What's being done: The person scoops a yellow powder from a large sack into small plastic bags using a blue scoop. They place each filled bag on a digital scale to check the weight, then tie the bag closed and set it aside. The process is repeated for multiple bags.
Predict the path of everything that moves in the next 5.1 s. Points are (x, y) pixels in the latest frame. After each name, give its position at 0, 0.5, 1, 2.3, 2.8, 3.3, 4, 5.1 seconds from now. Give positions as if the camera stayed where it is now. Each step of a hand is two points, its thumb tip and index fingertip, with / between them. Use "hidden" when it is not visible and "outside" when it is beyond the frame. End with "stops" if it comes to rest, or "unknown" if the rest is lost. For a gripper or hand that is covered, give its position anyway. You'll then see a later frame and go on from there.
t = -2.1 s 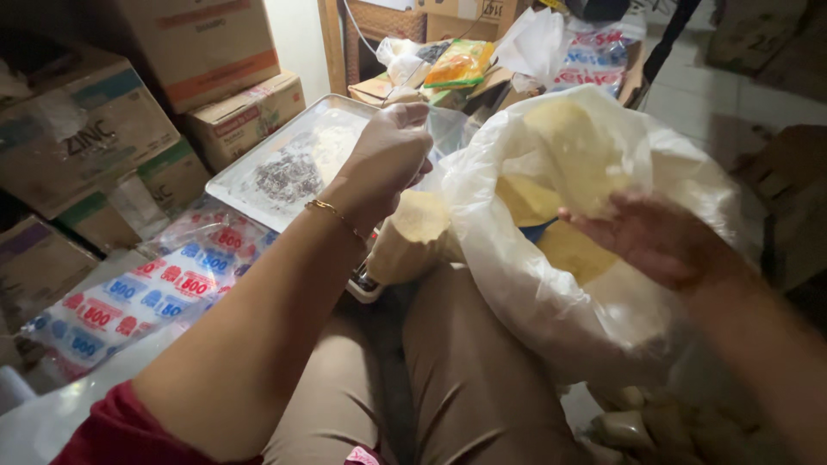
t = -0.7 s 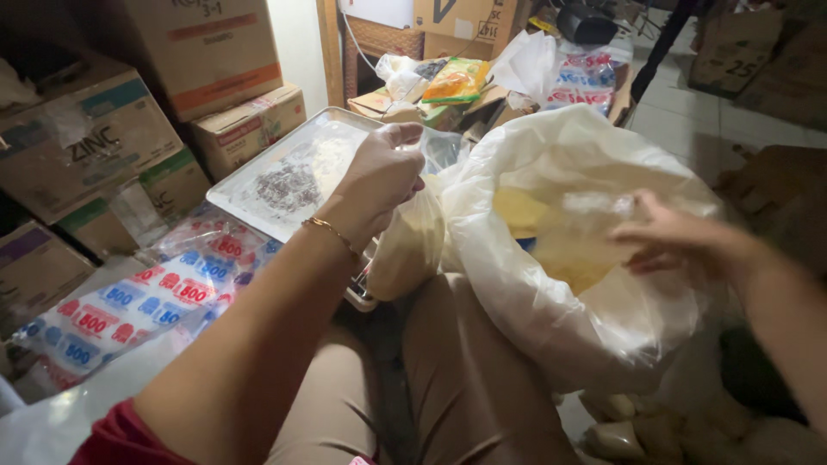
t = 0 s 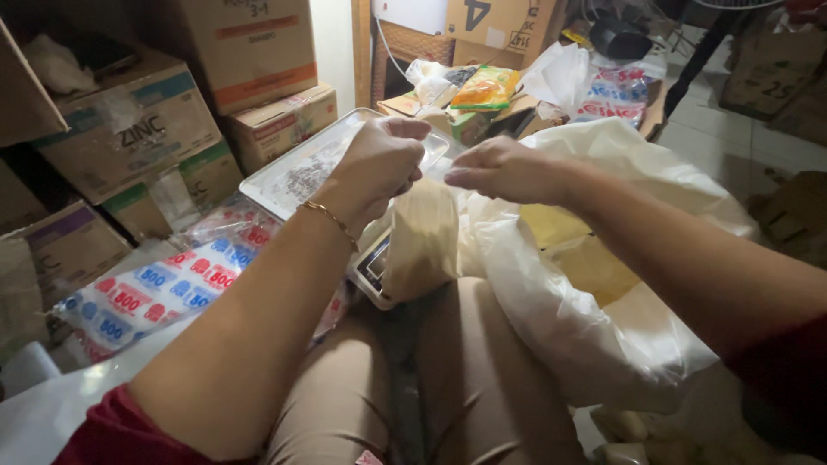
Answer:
small clear plastic bag of yellow powder: (421, 235) (452, 222) (491, 251) (314, 146) (324, 175) (340, 171) (331, 176) (331, 176)
left hand: (419, 151)/(429, 131) (413, 108)/(426, 102) (501, 108)/(508, 127) (304, 179)/(257, 150) (304, 204)/(268, 165) (302, 206)/(269, 168) (362, 279)/(338, 226) (353, 294)/(335, 242)
right hand: (447, 179)/(460, 190) (483, 108)/(510, 143) (516, 189)/(535, 178) (358, 66)/(366, 72) (377, 124)/(377, 137) (405, 128)/(411, 152) (570, 239)/(570, 238) (578, 251)/(577, 255)

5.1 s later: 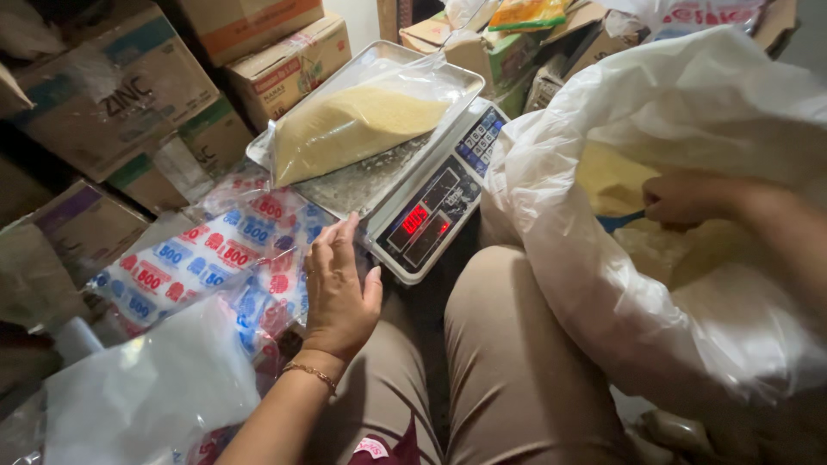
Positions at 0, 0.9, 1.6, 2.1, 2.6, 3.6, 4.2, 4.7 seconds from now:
blue plastic spoon: (623, 220) (717, 20) (472, 80) (483, 89) (550, 14) (647, 166) (622, 207) (622, 207)
left hand: (376, 273)/(351, 215) (357, 277)/(325, 221) (351, 271)/(319, 215) (353, 269)/(322, 210) (369, 268)/(340, 208) (383, 283)/(355, 224) (374, 254)/(347, 196) (371, 138)/(365, 86)
right hand: (649, 208)/(647, 212) (773, 49)/(763, 65) (501, 68)/(490, 65) (520, 83)/(510, 85) (615, 31)/(602, 27) (699, 194)/(701, 181) (488, 116)/(492, 88) (454, 114)/(462, 88)

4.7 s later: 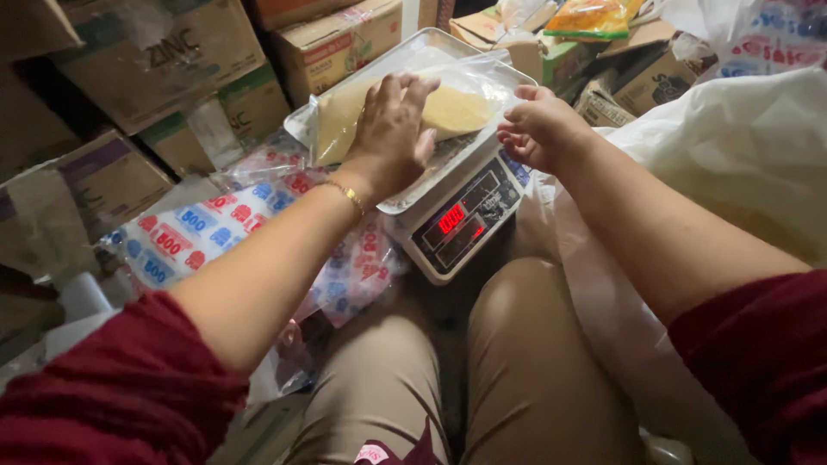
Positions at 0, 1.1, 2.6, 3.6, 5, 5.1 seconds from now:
small clear plastic bag of yellow powder: (433, 110) (481, 112) (506, 251) hidden outside outside
left hand: (429, 134)/(432, 79) (487, 63)/(485, 63) outside (780, 167)/(769, 166) (677, 363)/(646, 226) (679, 363)/(645, 225)
right hand: (509, 119)/(520, 92) (504, 126)/(492, 133) outside outside (735, 155)/(724, 102) (724, 169)/(710, 99)

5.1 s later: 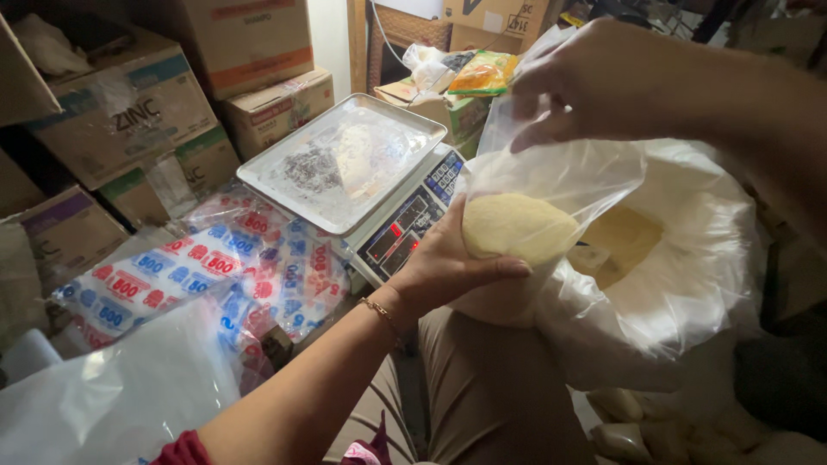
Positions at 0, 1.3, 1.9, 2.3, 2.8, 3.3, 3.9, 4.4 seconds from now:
small clear plastic bag of yellow powder: (517, 232) (494, 279) (509, 283) (510, 276) (505, 290) (446, 260) (403, 282) (389, 319)
left hand: (525, 270)/(501, 195) (524, 260)/(535, 234) (567, 235)/(549, 236) (528, 213)/(521, 222) (518, 212)/(518, 191) (489, 149)/(488, 163) (396, 274)/(408, 274) (373, 310)/(385, 300)
right hand: (517, 144)/(507, 109) (467, 202)/(500, 203) (561, 161)/(574, 191) (559, 186)/(528, 182) (514, 244)/(506, 213) (448, 220)/(438, 177) (376, 303)/(385, 292) (352, 342)/(346, 325)

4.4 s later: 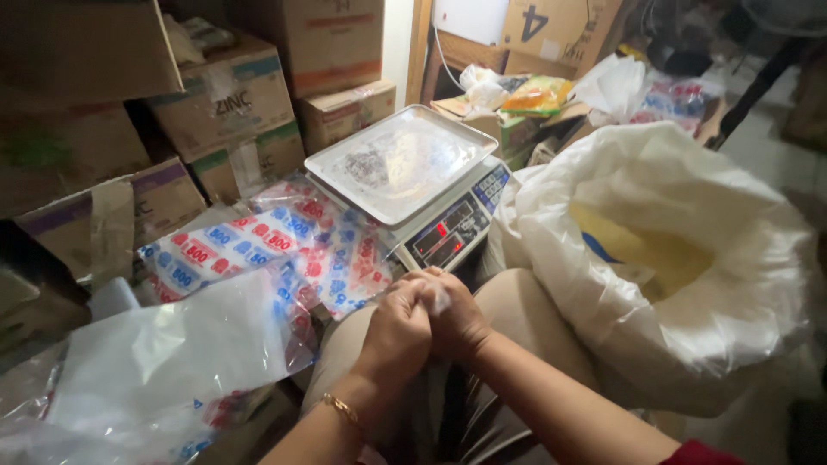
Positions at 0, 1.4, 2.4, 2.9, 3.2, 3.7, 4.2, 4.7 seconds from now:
small clear plastic bag of yellow powder: (437, 302) (592, 281) (589, 293) (591, 298) (586, 304) stops
left hand: (425, 290)/(435, 284) (652, 137)/(668, 141) (662, 249)/(645, 271) (662, 266)/(655, 261) (664, 273)/(652, 264) (669, 274)/(648, 263) (672, 274)/(642, 259) (673, 274)/(644, 253)
right hand: (400, 320)/(397, 304) (663, 166)/(623, 185) (734, 102)/(691, 105) (728, 159)/(707, 150) (755, 102)/(731, 106) (689, 174)/(689, 167) (675, 190)/(668, 149) (691, 168)/(688, 150)

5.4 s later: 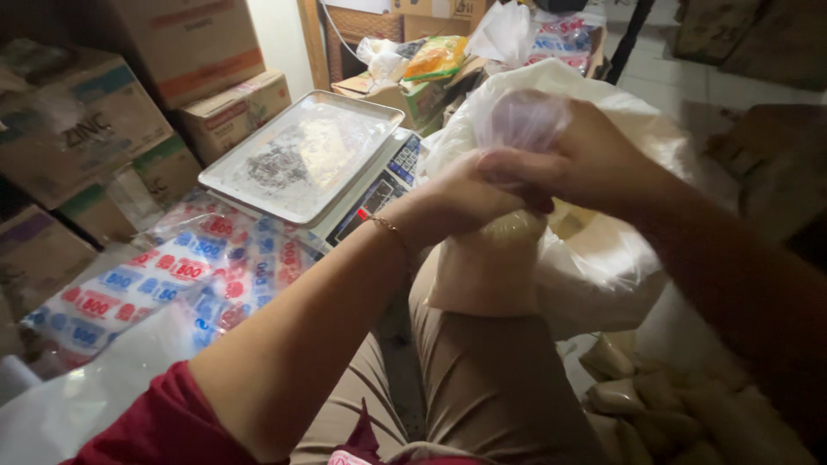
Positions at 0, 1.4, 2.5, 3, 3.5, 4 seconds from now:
small clear plastic bag of yellow powder: (488, 258) (494, 259) (510, 270) (513, 283) (515, 286) (470, 292)
left hand: (535, 201)/(553, 182) (538, 192)/(540, 221) (552, 195)/(549, 217) (548, 209)/(536, 214) (555, 222)/(565, 201) (487, 249)/(482, 248)
right hand: (495, 173)/(506, 167) (556, 120)/(543, 137) (613, 109)/(613, 98) (563, 206)/(532, 153) (593, 227)/(611, 216) (558, 202)/(566, 238)

